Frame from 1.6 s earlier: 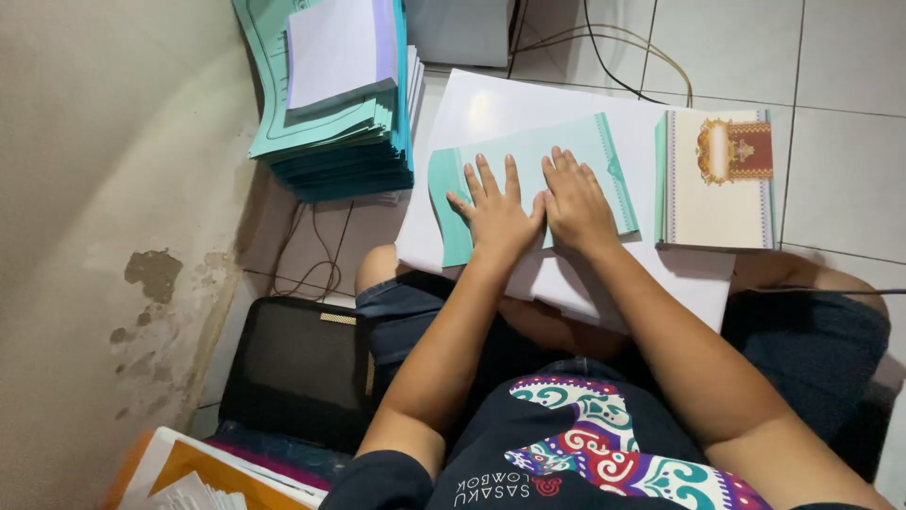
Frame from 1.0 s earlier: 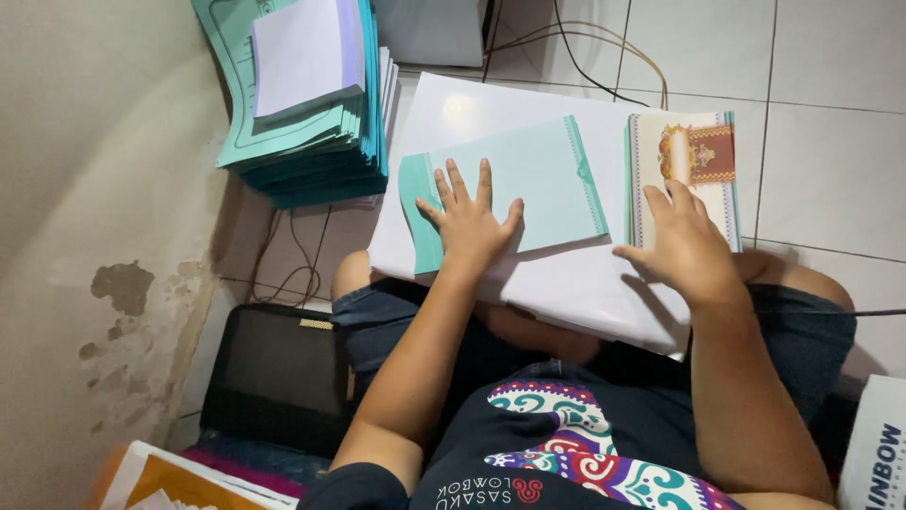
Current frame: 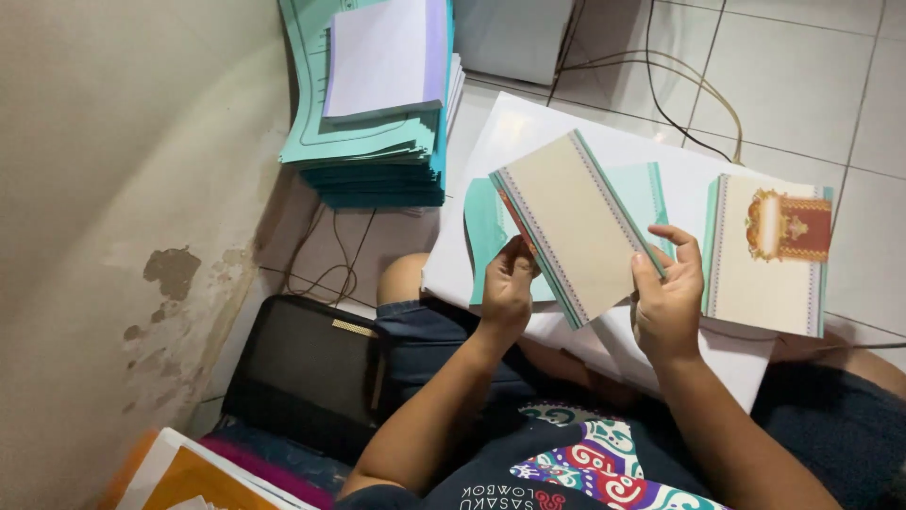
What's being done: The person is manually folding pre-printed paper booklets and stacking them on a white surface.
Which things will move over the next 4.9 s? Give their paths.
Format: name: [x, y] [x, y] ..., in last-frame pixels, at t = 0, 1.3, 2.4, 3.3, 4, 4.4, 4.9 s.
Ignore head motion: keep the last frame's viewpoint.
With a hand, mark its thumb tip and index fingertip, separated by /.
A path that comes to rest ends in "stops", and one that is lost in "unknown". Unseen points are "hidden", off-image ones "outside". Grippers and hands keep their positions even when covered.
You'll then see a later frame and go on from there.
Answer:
cream and teal folding card: [580, 227] [570, 216] [563, 230] [564, 230] [550, 234] stops
left hand: [524, 254]/[546, 244] [474, 246]/[467, 248] [479, 260]/[468, 256] [483, 259]/[470, 264] [534, 232]/[506, 197] [539, 231]/[505, 195] [502, 222]/[480, 195]
right hand: [634, 254]/[652, 227] [642, 246]/[644, 233] [633, 256]/[656, 209] [542, 275]/[559, 225] [544, 250]/[552, 203] [553, 255]/[557, 213] [548, 235]/[563, 193]

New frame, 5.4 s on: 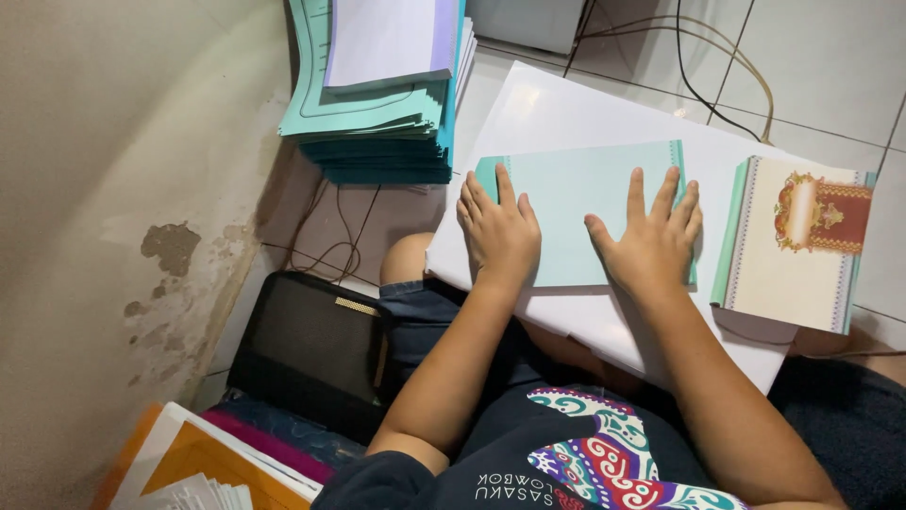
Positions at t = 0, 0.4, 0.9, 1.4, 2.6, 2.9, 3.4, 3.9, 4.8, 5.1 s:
cream and teal folding card: [796, 242] [796, 242] [796, 242] [796, 242] [836, 192] [651, 227] [570, 212] [594, 207] [586, 210] [587, 210]
left hand: [525, 196]/[499, 167] [527, 200]/[498, 169] [553, 224]/[539, 170] [570, 218]/[531, 163] [584, 257]/[603, 238] [578, 249]/[601, 233] [518, 243]/[515, 207] [522, 229]/[501, 212] [525, 237]/[495, 231] [526, 236]/[494, 227]
right hand: [585, 218]/[637, 176] [570, 193]/[577, 154] [565, 203]/[575, 158] [609, 244]/[628, 200] [843, 240]/[857, 208] [711, 248]/[706, 222] [600, 251]/[590, 259] [670, 230]/[684, 225] [663, 231]/[677, 228] [662, 232]/[676, 230]

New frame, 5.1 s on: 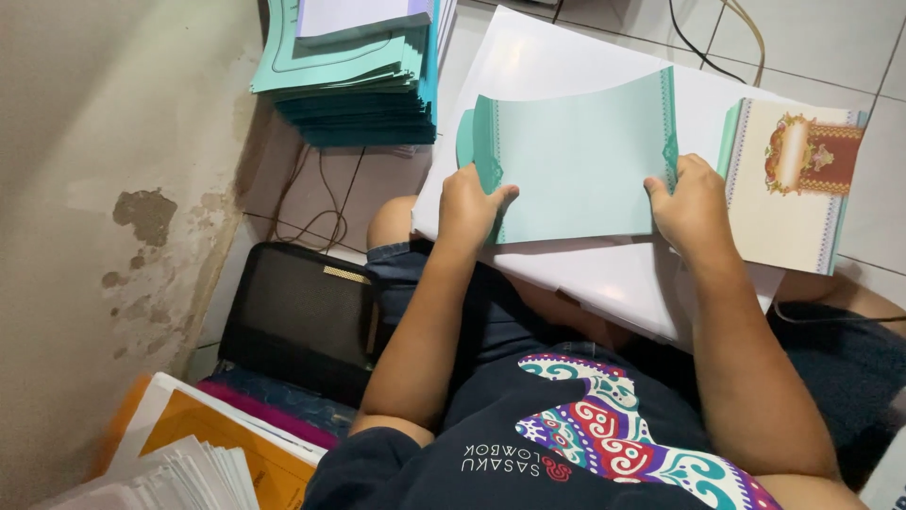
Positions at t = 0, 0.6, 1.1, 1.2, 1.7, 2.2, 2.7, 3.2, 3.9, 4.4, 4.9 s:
left hand: [517, 192]/[484, 185] [520, 192]/[491, 182] [518, 197]/[451, 137] [528, 186]/[497, 121] [543, 158]/[514, 119] [554, 152]/[518, 114] [533, 150]/[518, 110] [386, 266]/[387, 281] [391, 255]/[383, 260] [533, 134]/[529, 109] [540, 120]/[523, 97]
right hand: [652, 183]/[665, 181] [657, 182]/[680, 166] [564, 181]/[583, 136] [564, 180]/[581, 137] [556, 146]/[567, 102] [556, 159]/[570, 112] [552, 171]/[570, 121] [568, 160]/[583, 107] [560, 170]/[575, 122] [563, 172]/[572, 131] [562, 180]/[578, 135]

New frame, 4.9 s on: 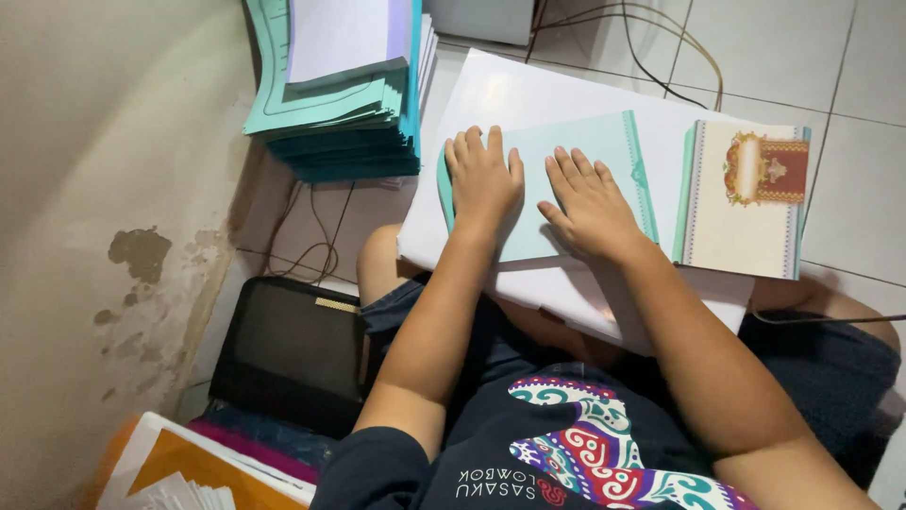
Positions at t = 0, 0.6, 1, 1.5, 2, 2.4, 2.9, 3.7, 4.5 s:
cream and teal folding card: [746, 200] [746, 200] [746, 184] [573, 197] [555, 169] [551, 184] [547, 189] [551, 195] [544, 194]
left hand: [514, 151]/[497, 131] [511, 152]/[496, 132] [504, 166]/[504, 164] [515, 201]/[540, 191] [487, 167]/[466, 151] [483, 204]/[462, 193] [483, 207]/[461, 196] [485, 210]/[459, 190] [520, 186]/[495, 151]
right hand: [538, 205]/[551, 163] [667, 191]/[687, 188] [695, 197]/[713, 199] [630, 201]/[620, 204] [592, 207]/[598, 187] [626, 194]/[640, 185] [620, 199]/[639, 187] [537, 203]/[557, 160] [530, 176]/[537, 133]

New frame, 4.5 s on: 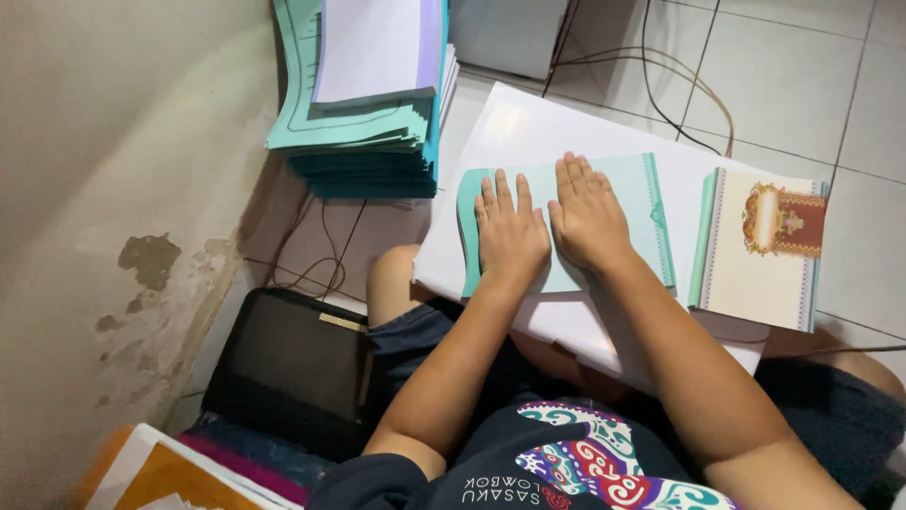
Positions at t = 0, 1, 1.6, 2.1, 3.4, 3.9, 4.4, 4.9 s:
cream and teal folding card: [764, 249] [764, 249] [764, 249] [757, 237] [556, 209] [587, 201] [578, 199] [567, 216]
left hand: [540, 212]/[519, 177] [547, 201]/[509, 168] [582, 238]/[542, 191] [577, 233]/[544, 186] [530, 212]/[482, 188] [477, 210]/[492, 180] [495, 223]/[480, 217] [499, 229]/[477, 224]
right hand: [551, 203]/[561, 163] [571, 224]/[577, 189] [663, 215]/[670, 217] [725, 229]/[729, 234] [624, 232]/[613, 221] [672, 245]/[646, 220] [683, 219]/[687, 219] [657, 236]/[663, 238]

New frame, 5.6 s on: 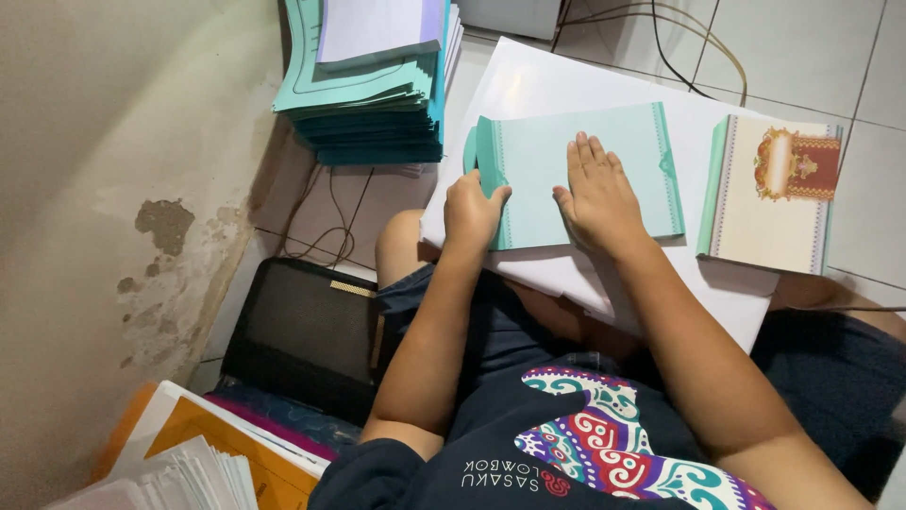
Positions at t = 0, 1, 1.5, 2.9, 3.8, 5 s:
left hand: [508, 192]/[481, 184] [543, 182]/[522, 147] [537, 151]/[510, 124] [546, 150]/[551, 115] [547, 191]/[514, 153] [542, 190]/[512, 155]
right hand: [555, 187]/[574, 147] [559, 166]/[572, 124] [562, 192]/[577, 149] [568, 274]/[574, 203] [590, 154]/[616, 116] [710, 194]/[724, 198]

